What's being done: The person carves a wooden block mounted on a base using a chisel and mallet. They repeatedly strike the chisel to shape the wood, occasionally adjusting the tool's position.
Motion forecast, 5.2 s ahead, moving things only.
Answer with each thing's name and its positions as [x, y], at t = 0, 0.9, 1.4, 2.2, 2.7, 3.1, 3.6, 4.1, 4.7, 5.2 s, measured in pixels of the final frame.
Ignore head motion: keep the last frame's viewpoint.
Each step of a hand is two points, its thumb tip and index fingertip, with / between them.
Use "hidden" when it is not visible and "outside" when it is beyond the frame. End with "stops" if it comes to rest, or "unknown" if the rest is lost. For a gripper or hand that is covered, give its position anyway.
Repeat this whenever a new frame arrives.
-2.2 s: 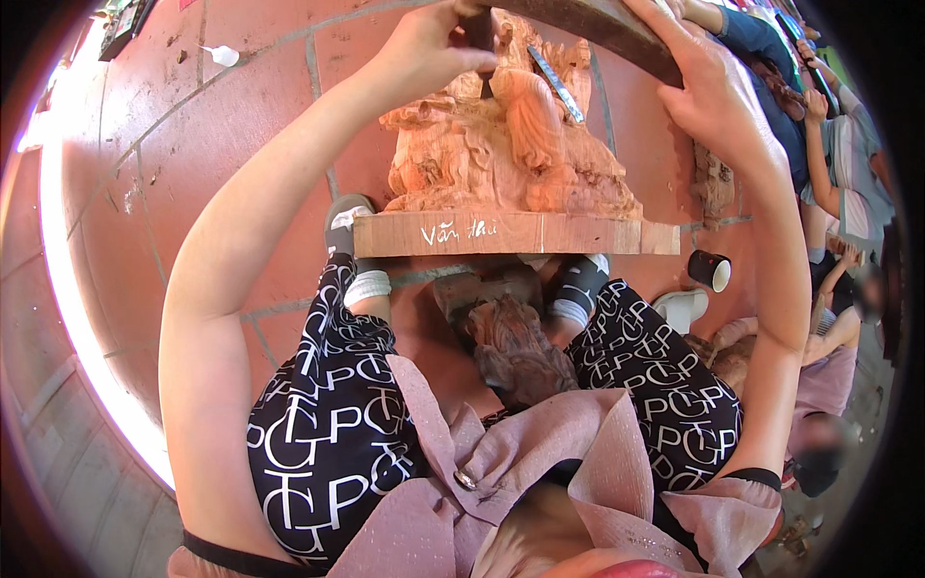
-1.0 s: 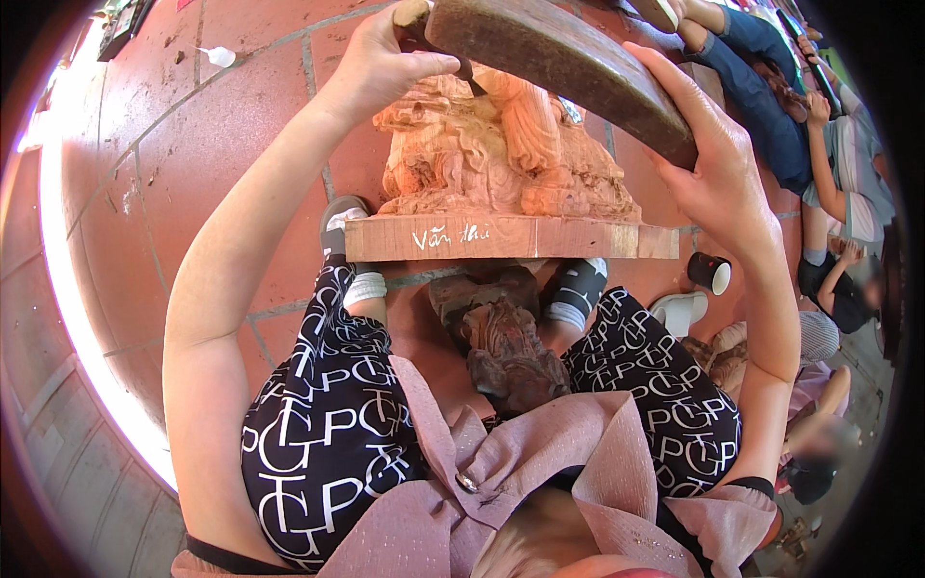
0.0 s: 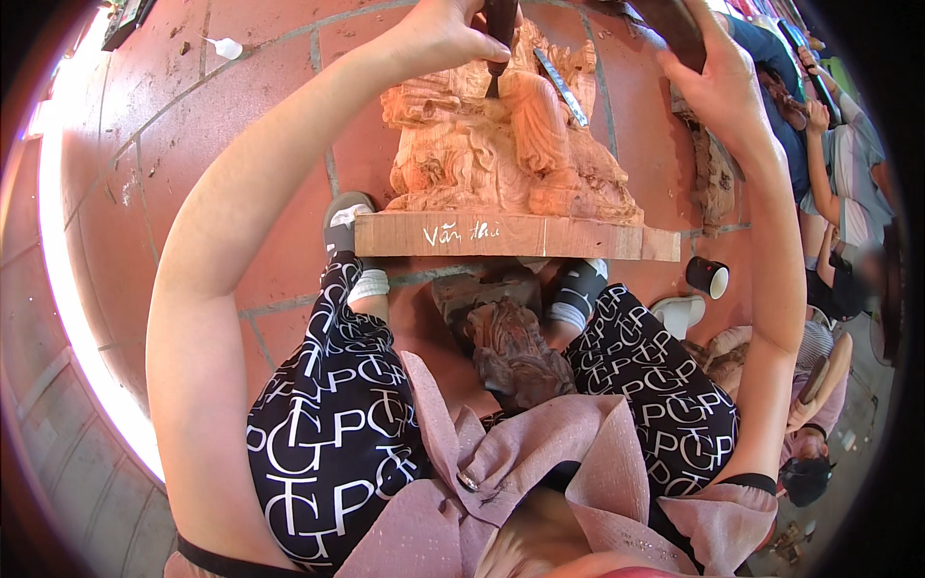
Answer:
wood chisel with dark handle: [499, 32] [476, 39] [478, 35] [493, 39] [499, 44] [466, 19] [478, 42] [470, 51] [418, 25] [432, 39]
long dark wooden bar mallet: [665, 12] [607, 45] [628, 48] [614, 26] [675, 28] [641, 31] [654, 45] [641, 20] [650, 179] [647, 185]
left hand: [504, 55]/[521, 11] [483, 53]/[489, 4] [488, 59]/[496, 5] [492, 69]/[506, 34] [511, 67]/[528, 34] [472, 37]/[474, 2] [484, 66]/[488, 35] [479, 69]/[487, 42] [408, 14]/[400, 4] [446, 36]/[425, 18]
right hand: [680, 66]/outside [671, 115]/[647, 10] [685, 116]/[664, 16] [674, 65]/outside [683, 77]/outside [677, 96]/[679, 10] [676, 98]/[683, 11] [668, 64]/outside [636, 209]/[622, 172] [637, 212]/[622, 182]

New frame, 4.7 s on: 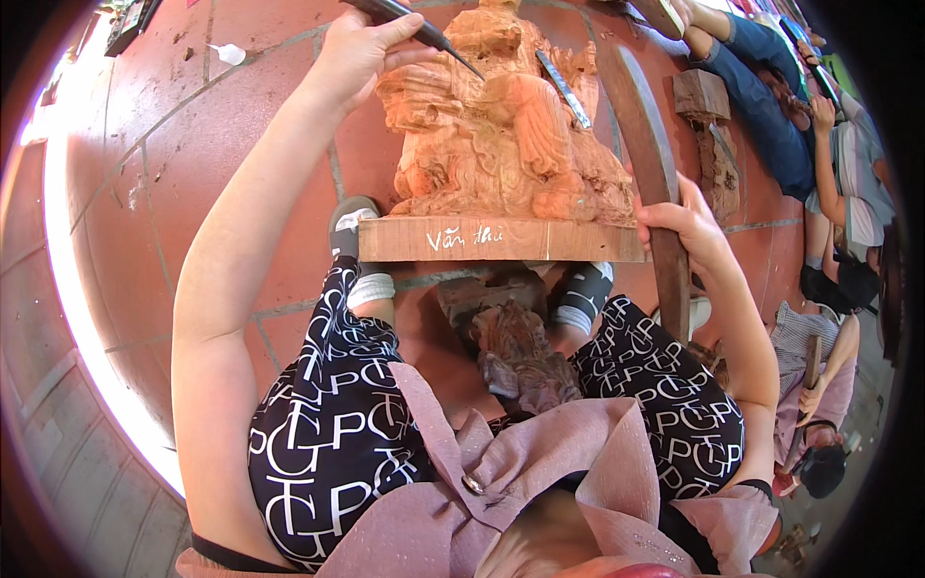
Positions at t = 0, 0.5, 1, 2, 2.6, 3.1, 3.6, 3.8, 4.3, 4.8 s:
wood chisel with dark handle: [421, 29] [435, 42] [437, 44] [451, 44] [417, 59] [424, 62] [424, 58] [429, 53] [437, 50] [443, 50]
long dark wooden bar mallet: [655, 181] [652, 187] [651, 184] [670, 57] [592, 50] [656, 184] stops
left hand: [410, 18]/[401, 8] [449, 39]/[427, 22] [455, 41]/[430, 17] [465, 54]/[441, 25] [435, 48]/[429, 49] [440, 63]/[435, 50] [432, 63]/[425, 33] [439, 61]/[432, 34] [450, 59]/[442, 33] [453, 59]/[446, 33]
right hand: [641, 212]/[627, 174] [642, 214]/[627, 184] [637, 210]/[633, 193] [630, 47]/outside [638, 104]/[605, 20] [644, 240]/[640, 203] stops

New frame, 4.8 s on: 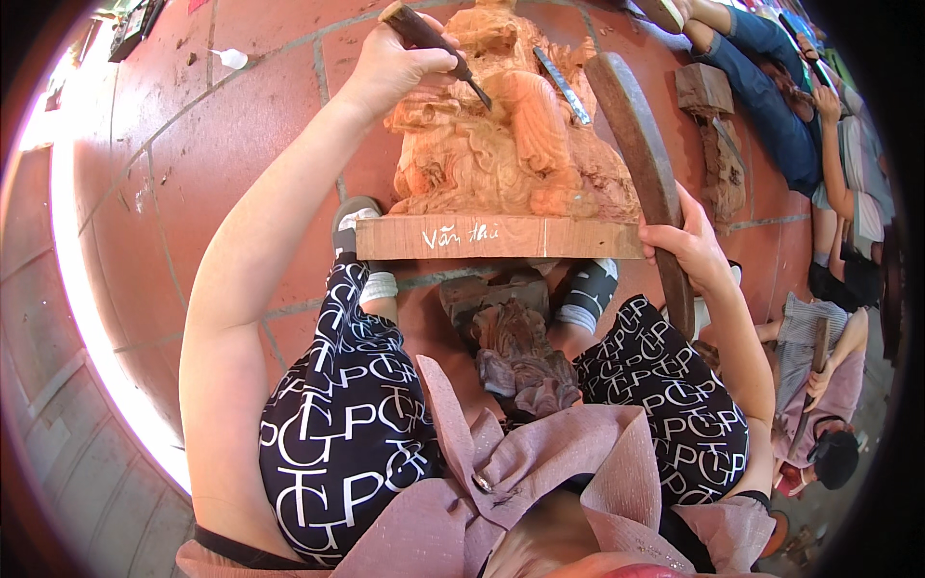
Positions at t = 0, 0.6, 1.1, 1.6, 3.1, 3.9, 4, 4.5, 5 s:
wood chisel with dark handle: [438, 49] [424, 51] [428, 47] [411, 19] [447, 30] [440, 43] [442, 48] [458, 69] [442, 64]
left hand: [448, 58]/[441, 32] [440, 56]/[426, 34] [442, 53]/[432, 31] [423, 26]/outside [463, 38]/[435, 13] [453, 50]/[450, 31] [456, 56]/[451, 37] [465, 84]/[469, 60] [432, 65]/[432, 36]

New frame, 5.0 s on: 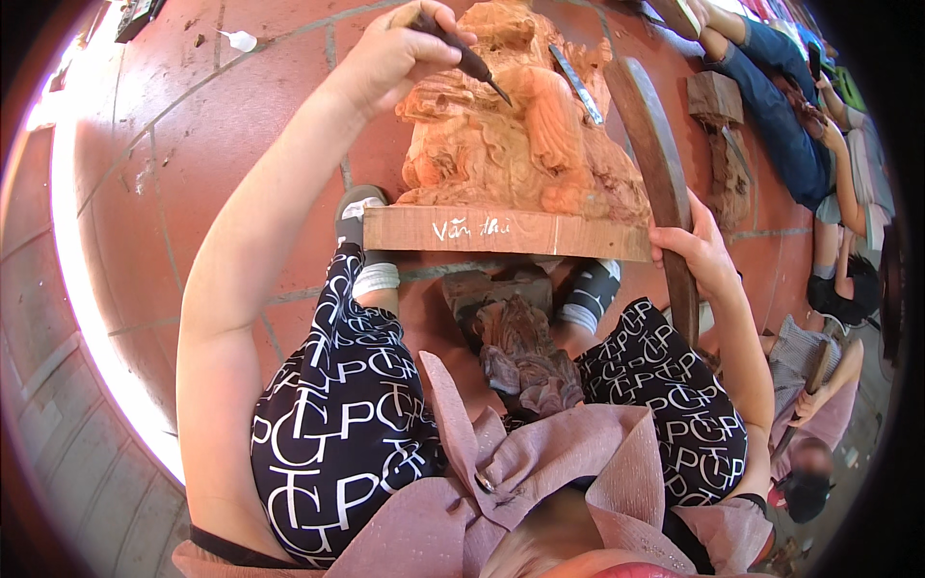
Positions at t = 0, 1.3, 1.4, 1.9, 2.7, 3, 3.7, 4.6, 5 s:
wood chisel with dark handle: [460, 55] [527, 69] [527, 55] [543, 80] [529, 71] [543, 79] [530, 64] [507, 43] [522, 63]
long dark wooden bar mallet: [665, 184] [626, 78] [675, 72] [659, 71] [650, 77] [633, 79] [656, 85] [653, 89] [684, 89]
left hand: [449, 55]/[451, 26] [527, 90]/[544, 56] [532, 80]/[551, 44] [539, 99]/[564, 72] [518, 99]/[540, 68] [546, 95]/[563, 70] [529, 91]/[542, 55] [526, 57]/[546, 18] [522, 84]/[533, 61]
right hand: [653, 231]/[652, 202] [704, 160]/[700, 74] [707, 155]/[706, 68] [718, 153]/[714, 67] [694, 159]/[707, 74] [711, 157]/[711, 75] [699, 170]/[708, 84] [705, 170]/[697, 84] [704, 158]/[732, 82]

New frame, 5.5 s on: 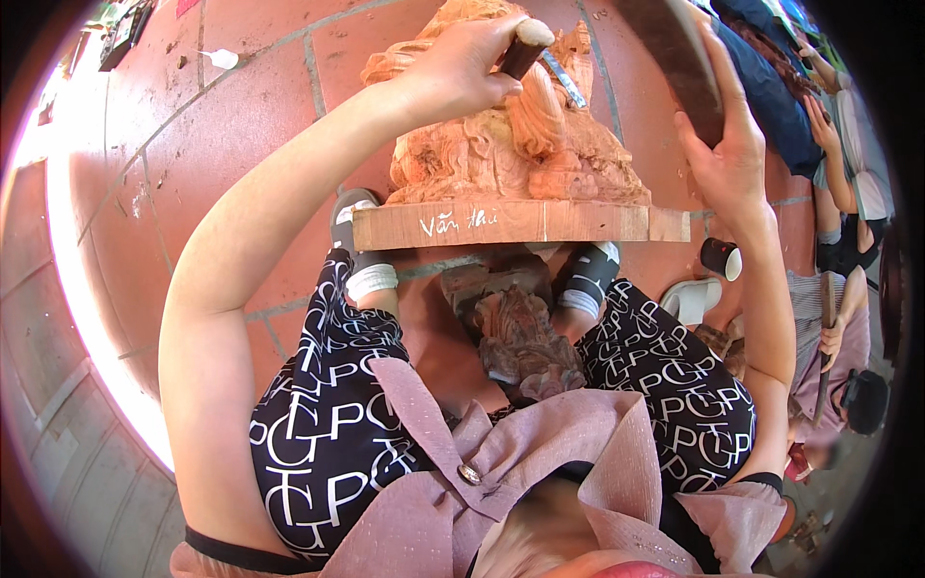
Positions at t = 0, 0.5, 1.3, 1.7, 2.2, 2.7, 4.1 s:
wood chisel with dark handle: [519, 59] [473, 40] [482, 49] [503, 45] [540, 39] [526, 53] [496, 19]
long dark wooden bar mallet: [676, 46] [617, 57] [607, 67] [631, 63] [693, 58] [648, 55] [668, 64]
left hand: [512, 85]/[532, 52] [490, 65]/[496, 30] [491, 71]/[496, 42] [511, 65]/[520, 25] [547, 59]/[564, 21] [523, 71]/[533, 38] [513, 32]/outside
right hand: [689, 117]/[687, 35] [678, 139]/[663, 50] [680, 143]/[657, 60] [676, 145]/[676, 60] [699, 137]/[719, 60] [700, 145]/[692, 66] [697, 149]/[704, 69]

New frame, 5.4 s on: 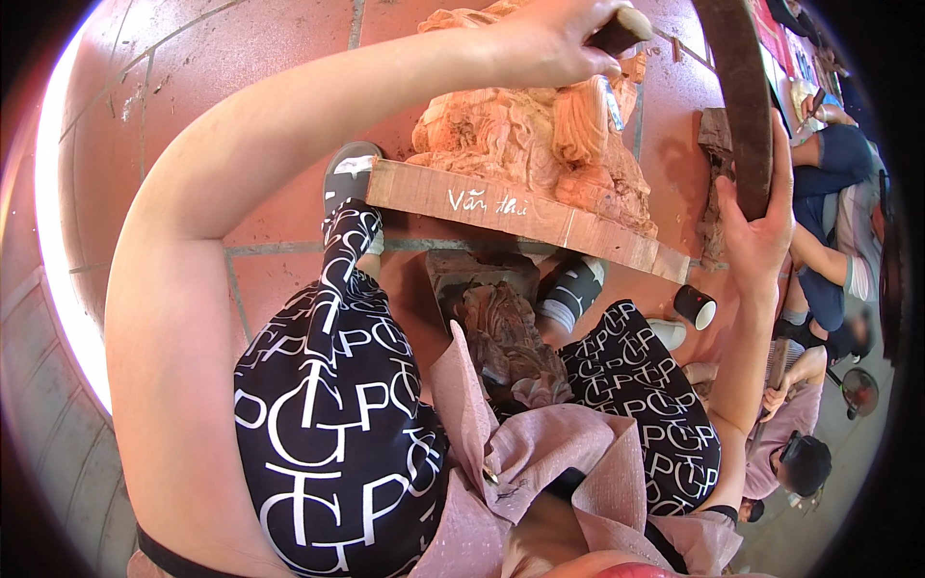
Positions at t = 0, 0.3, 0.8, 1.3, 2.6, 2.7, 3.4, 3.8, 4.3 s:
wood chisel with dark handle: [603, 43] [573, 44] [525, 26] [576, 28] [597, 25] [576, 25] [611, 33] [624, 44] [594, 31]
long dark wooden bar mallet: [741, 79] [699, 65] [699, 71] [715, 79] [707, 78] [708, 75] [749, 80] [726, 62] [749, 81]
left hand: [613, 64]/[629, 35] [589, 69]/[593, 37] [546, 22]/outside [606, 28]/outside [611, 49]/[622, 18] [602, 46]/[612, 15] [627, 47]/[641, 10] [633, 59]/[634, 29] [611, 35]/outside
right hand: [728, 177]/[770, 115] [744, 166]/[765, 95] [735, 174]/[745, 93] [733, 184]/[757, 109] [739, 170]/[751, 98] [739, 170]/[752, 99] [741, 166]/[777, 101] [735, 148]/[760, 82] [734, 171]/[770, 105]

